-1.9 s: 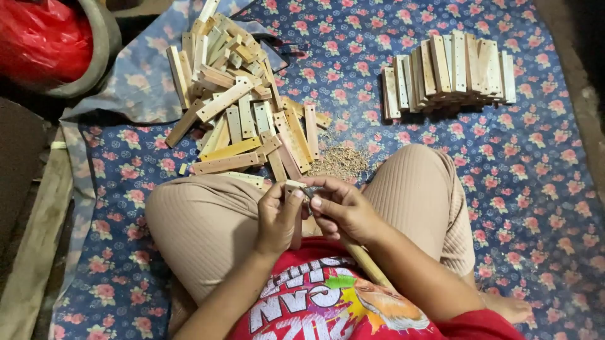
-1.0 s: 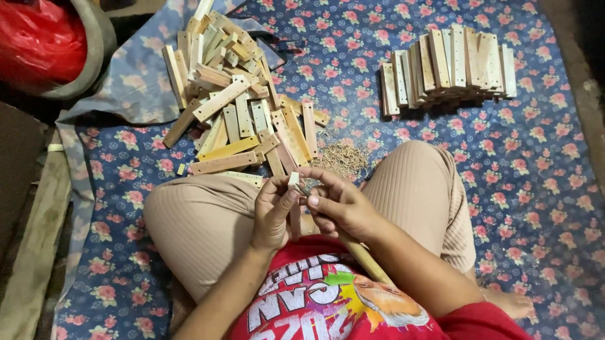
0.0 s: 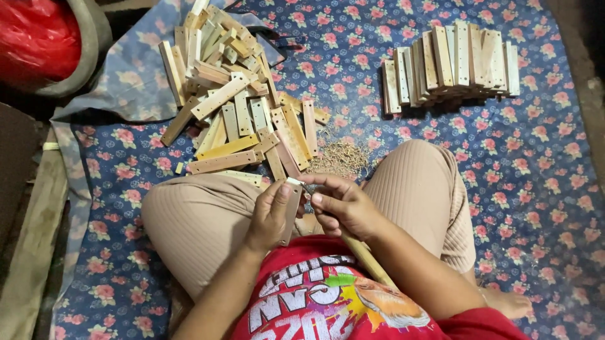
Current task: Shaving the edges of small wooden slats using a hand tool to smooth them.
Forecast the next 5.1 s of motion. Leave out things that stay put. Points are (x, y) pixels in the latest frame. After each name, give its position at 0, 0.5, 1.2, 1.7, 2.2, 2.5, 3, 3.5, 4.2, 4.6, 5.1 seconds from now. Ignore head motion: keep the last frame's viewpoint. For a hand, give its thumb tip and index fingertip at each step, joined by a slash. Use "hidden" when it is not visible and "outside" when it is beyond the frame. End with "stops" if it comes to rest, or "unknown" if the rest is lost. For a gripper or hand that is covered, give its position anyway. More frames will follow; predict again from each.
carving knife with long wooden handle: (357, 248) (383, 244) (413, 172) (417, 178) (378, 214) (347, 229) (348, 235) (349, 240) (352, 232) (347, 240) (349, 238)
pale cream wooden slat: (290, 212) (300, 216) (390, 90) stops
pinkish wooden slat: (310, 127) (310, 127) (310, 127) (312, 136) (302, 157) (296, 188) (303, 204) (297, 196) (285, 203) stops
left hand: (286, 184)/(303, 199) (298, 219)/(302, 219) (391, 94)/(382, 91) (314, 115)/(301, 115) (284, 142)/(278, 136) (294, 185)/(290, 168) (295, 191)/(290, 172) (290, 192)/(293, 185) (283, 179)/(291, 174) (288, 181)/(291, 184) (290, 181)/(291, 186)
right hand: (317, 199)/(305, 180) (343, 184)/(334, 168) (405, 114)/(403, 110) (403, 118)/(398, 113) (337, 154)/(331, 139) (300, 186)/(294, 161) (301, 187)/(293, 171) (301, 193)/(292, 170) (311, 182)/(300, 162) (301, 191)/(289, 172) (304, 189)/(294, 176)

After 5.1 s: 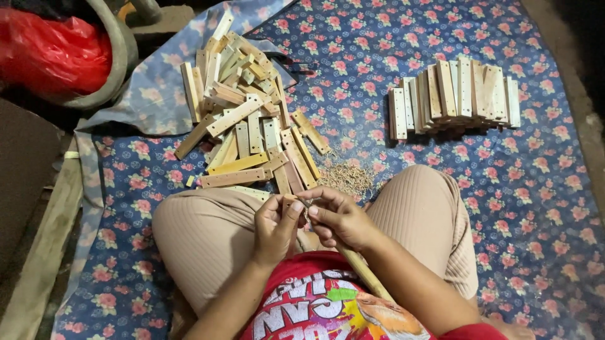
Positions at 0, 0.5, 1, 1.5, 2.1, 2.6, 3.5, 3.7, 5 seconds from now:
carving knife with long wooden handle: (356, 262) (357, 261) (359, 262) (364, 259) (375, 253) (379, 249) (364, 256) (376, 247) (362, 261)
pinkish wooden slat: (290, 222) (297, 227) (300, 225) (295, 220) (293, 226) (306, 206) (311, 205) (312, 208) (299, 224)
left hand: (299, 202)/(300, 206) (303, 207)/(298, 200) (302, 209)/(300, 199) (280, 193)/(305, 194) (276, 200)/(299, 225) (269, 197)/(297, 190) (311, 199)/(316, 180) (321, 203)/(321, 184) (299, 198)/(292, 189)
right hand: (312, 210)/(303, 197) (317, 213)/(306, 189) (314, 214)/(302, 188) (325, 203)/(314, 179) (341, 184)/(329, 169) (337, 191)/(331, 179) (322, 199)/(317, 173) (339, 183)/(331, 169) (323, 208)/(313, 187)

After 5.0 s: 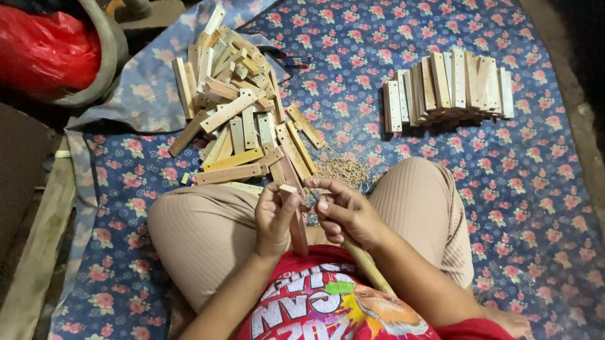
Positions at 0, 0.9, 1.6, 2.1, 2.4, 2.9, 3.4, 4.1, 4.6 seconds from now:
carving knife with long wooden handle: (359, 255) (356, 258) (357, 253) (360, 250) (368, 247) (356, 256) (381, 245) (411, 203) (408, 181)
pinkish wooden slat: (296, 220) (299, 214) (301, 216) (302, 222) (297, 222) (295, 220) (303, 239) (385, 113) (406, 95)
left hand: (296, 194)/(289, 185) (296, 197)/(296, 183) (297, 195)/(296, 185) (298, 194)/(300, 188) (281, 190)/(299, 186) (301, 197)/(299, 196) (311, 218)/(311, 218) (385, 120)/(375, 116) (406, 104)/(396, 90)
right hand: (320, 204)/(310, 183) (311, 204)/(303, 179) (314, 202)/(304, 176) (320, 199)/(309, 179) (333, 190)/(322, 170) (314, 207)/(303, 187) (348, 179)/(341, 164) (400, 138)/(405, 128) (400, 127)/(407, 122)

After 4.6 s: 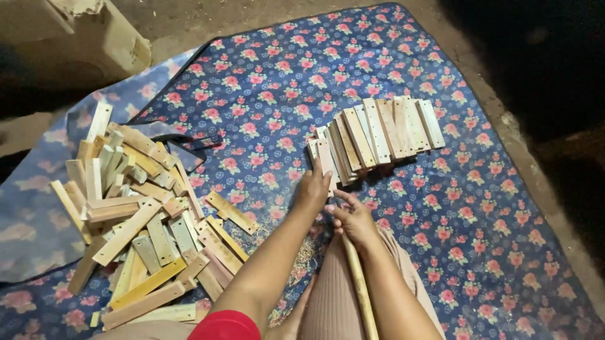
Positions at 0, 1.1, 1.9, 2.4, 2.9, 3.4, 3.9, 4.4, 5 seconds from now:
carving knife with long wooden handle: (355, 267) outside outside outside outside outside outside outside outside
pinkish wooden slat: (327, 166) outside stops
yellowish tan wooden slat: (232, 212) outside outside outside outside outside outside outside outside
left hand: (330, 174)/(316, 158) outside outside outside outside outside outside outside outside
right hand: (329, 207)/(337, 192) outside outside outside outside outside outside/(214, 334) outside outside

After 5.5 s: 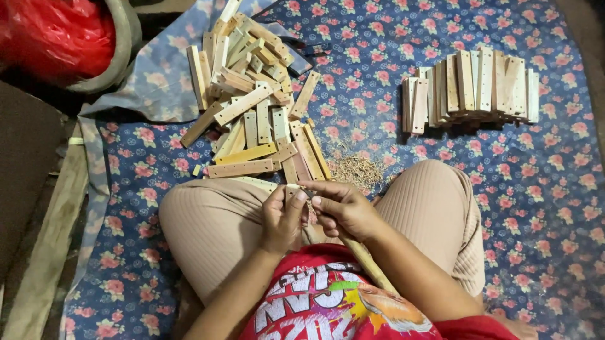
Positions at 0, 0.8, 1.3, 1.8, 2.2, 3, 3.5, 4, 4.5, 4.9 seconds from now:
carving knife with long wooden handle: (358, 250) (381, 235) (386, 234) (377, 250) (362, 255) (363, 254) (360, 255) (361, 258) (370, 248) (364, 258)
yellowish tan wooden slat: (294, 213) (289, 224) (330, 205) (311, 200) (306, 202) (298, 211) (298, 214) (304, 219) stops
left hand: (302, 192)/(305, 203) (270, 207)/(287, 218) (296, 216)/(311, 191) (313, 192)/(313, 192) (303, 202)/(304, 174) (302, 192)/(308, 192) (305, 195)/(304, 196) (302, 200)/(304, 195) (303, 199)/(311, 192) (299, 193)/(311, 191)
right hand: (317, 200)/(305, 183) (357, 170)/(352, 154) (339, 174)/(340, 155) (335, 180)/(329, 161) (316, 199)/(309, 174) (323, 199)/(312, 179) (318, 204)/(306, 187) (322, 211)/(311, 187) (335, 192)/(325, 177) (326, 207)/(315, 184)

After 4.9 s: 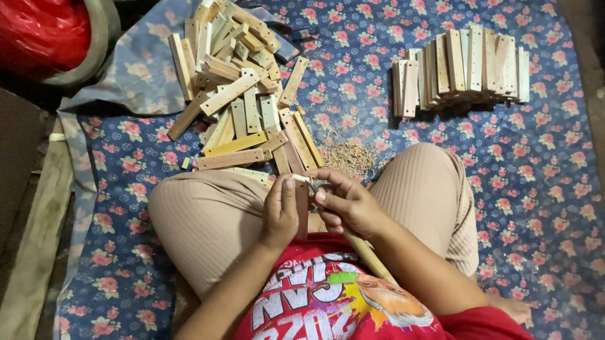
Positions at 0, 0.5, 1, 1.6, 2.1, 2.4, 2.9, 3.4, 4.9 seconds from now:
carving knife with long wooden handle: (359, 246) (385, 235) (415, 201) (406, 172) (410, 164) (389, 189) (355, 241) (359, 246) (368, 232)
yellowish tan wooden slat: (301, 206) (313, 205) (385, 112) (400, 79) (416, 81) stops
light beige wooden slat: (294, 81) (294, 81) (294, 81) (294, 81) (293, 73) (323, 111) (296, 184) (301, 208) (290, 191)
golden yellow wooden slat: (308, 138) (308, 138) (308, 138) (308, 138) (308, 138) (336, 136) (338, 148) stops
left hand: (293, 182)/(304, 179) (315, 210)/(313, 199) (390, 110)/(377, 108) (408, 80)/(391, 70) (296, 74)/(294, 69) (310, 120)/(314, 111) (300, 183)/(298, 174) (298, 191)/(297, 195) (288, 178)/(300, 174)
right hand: (320, 195)/(309, 173) (355, 174)/(347, 160) (404, 126)/(403, 122) (405, 108)/(402, 110) (391, 105)/(381, 103) (357, 130)/(349, 118) (306, 194)/(298, 164) (309, 197)/(297, 175) (333, 173)/(322, 153)

